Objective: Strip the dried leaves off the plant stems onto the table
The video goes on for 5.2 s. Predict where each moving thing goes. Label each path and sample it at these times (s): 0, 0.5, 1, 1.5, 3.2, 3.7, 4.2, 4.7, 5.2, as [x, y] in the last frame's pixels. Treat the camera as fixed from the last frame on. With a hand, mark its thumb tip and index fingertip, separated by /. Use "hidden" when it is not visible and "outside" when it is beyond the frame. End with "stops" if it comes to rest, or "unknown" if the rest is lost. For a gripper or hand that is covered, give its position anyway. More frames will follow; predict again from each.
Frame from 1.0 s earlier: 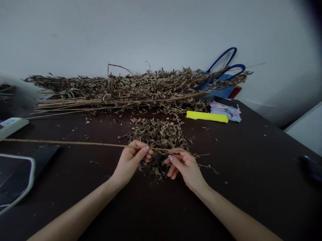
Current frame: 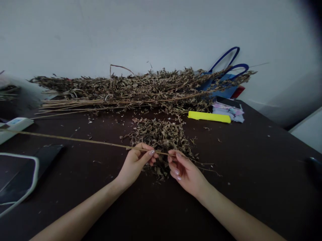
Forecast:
long stripped plant stem: [110, 144] [109, 142] [114, 141] [114, 130] hidden hidden hidden hidden hidden
left hand: [154, 151]/[153, 151] [149, 147]/[149, 151] [144, 144]/[146, 147] [151, 150]/[151, 155] [164, 176]/[165, 179] [165, 178]/[167, 178] [152, 157]/[155, 152] [145, 147]/[146, 150] [145, 147]/[147, 151]
right hand: [177, 154]/[172, 153] [180, 153]/[173, 151] [185, 150]/[180, 147] [190, 145]/[183, 147] unknown

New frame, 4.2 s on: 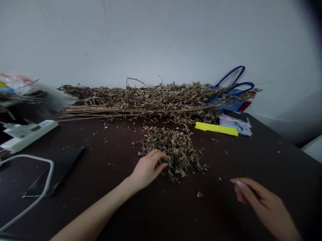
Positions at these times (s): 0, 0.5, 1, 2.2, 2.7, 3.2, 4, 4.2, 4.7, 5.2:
straight dried leafy stem: hidden hidden hidden hidden hidden hidden [174, 116] [176, 117] [175, 111] [174, 124]
left hand: [164, 164]/[167, 159] [158, 154]/[158, 157] stops

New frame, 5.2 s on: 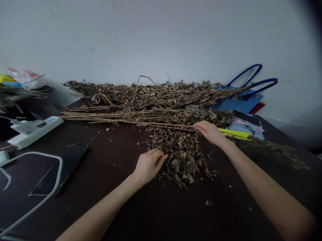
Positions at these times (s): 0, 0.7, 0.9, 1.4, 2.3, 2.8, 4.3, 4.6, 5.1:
straight dried leafy stem: [182, 126] [183, 112] [182, 114] [178, 125] [182, 128] [194, 135] [193, 138] [193, 138] [188, 130]
left hand: [165, 157]/[164, 160] [165, 156]/[164, 160] [165, 157]/[164, 160] [165, 156]/[163, 160] [164, 156]/[163, 158] [159, 151]/[158, 154] [144, 120]/[145, 120] [143, 112]/[143, 114] [140, 110]/[140, 113]
right hand: [197, 127]/[195, 129] [202, 118]/[200, 119] [197, 120]/[195, 122] [201, 131]/[196, 128] [228, 141]/[227, 140] [234, 149]/[232, 148] [227, 153]/[226, 150] [227, 152]/[224, 149] [213, 137]/[208, 132]

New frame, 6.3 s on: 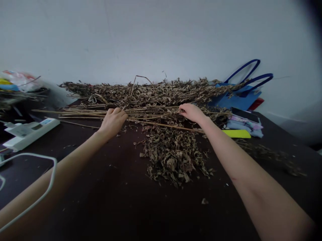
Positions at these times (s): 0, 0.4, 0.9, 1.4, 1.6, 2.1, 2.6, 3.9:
straight dried leafy stem: [183, 128] [183, 128] [183, 128] [183, 128] [183, 128] [186, 136] [182, 129] [180, 124]
bent dried leafy stem: hidden [148, 116] [148, 117] [152, 111] [137, 81] [209, 7] outside [152, 129]
left hand: [124, 120]/[127, 122] [129, 119]/[130, 120] [138, 126]/[141, 123] [153, 133]/[159, 130] [153, 134]/[158, 130] [154, 135]/[157, 130] [157, 130]/[158, 124] [177, 126]/[179, 127]
right hand: [181, 113]/[179, 111] [194, 116]/[193, 109] [193, 121]/[194, 120] [199, 111]/[203, 114] [209, 102]/[215, 106] [254, 70]/[249, 72] [301, 44]/[283, 47] [221, 146]/[216, 136]

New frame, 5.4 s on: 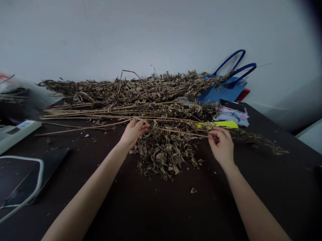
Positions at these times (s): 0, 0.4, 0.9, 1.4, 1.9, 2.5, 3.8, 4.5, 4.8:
bent dried leafy stem: [138, 123] [141, 125] [146, 125] [147, 127] [144, 132] [143, 131] [141, 134] stops
left hand: [144, 121]/[143, 123] [155, 125]/[147, 110] [190, 133]/[193, 133] [190, 131]/[195, 123] [171, 155]/[176, 154] [128, 134]/[128, 132] [164, 145]/[166, 144] [134, 133]/[135, 135] [130, 140]/[130, 141]
right hand: [211, 136]/[208, 134] [209, 135]/[208, 130] [215, 135]/[219, 125] [217, 132]/[212, 129] [217, 133]/[214, 135] [214, 133]/[214, 135] [206, 137]/[205, 139] [216, 136]/[215, 139] [217, 137]/[217, 140]

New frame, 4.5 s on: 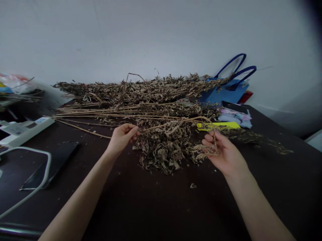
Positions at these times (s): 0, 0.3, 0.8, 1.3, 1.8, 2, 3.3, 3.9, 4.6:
bent dried leafy stem: [143, 131] [143, 130] [140, 118] [141, 102] [139, 116] [138, 117] [131, 121] [129, 125] [127, 125]
left hand: [138, 129]/[139, 131] [134, 136]/[134, 137] [134, 125]/[134, 126] [135, 108]/[141, 99] [148, 136]/[149, 128] [166, 150]/[170, 147] [137, 125]/[140, 125] [135, 127]/[136, 122] [132, 126]/[133, 120]
right hand: [214, 132]/[214, 135] [215, 132]/[215, 136] [230, 130]/[230, 131] [215, 132]/[215, 135] [198, 141]/[197, 145] [193, 143]/[191, 147] [182, 154]/[181, 159] [182, 160]/[176, 161] [186, 153]/[179, 157]

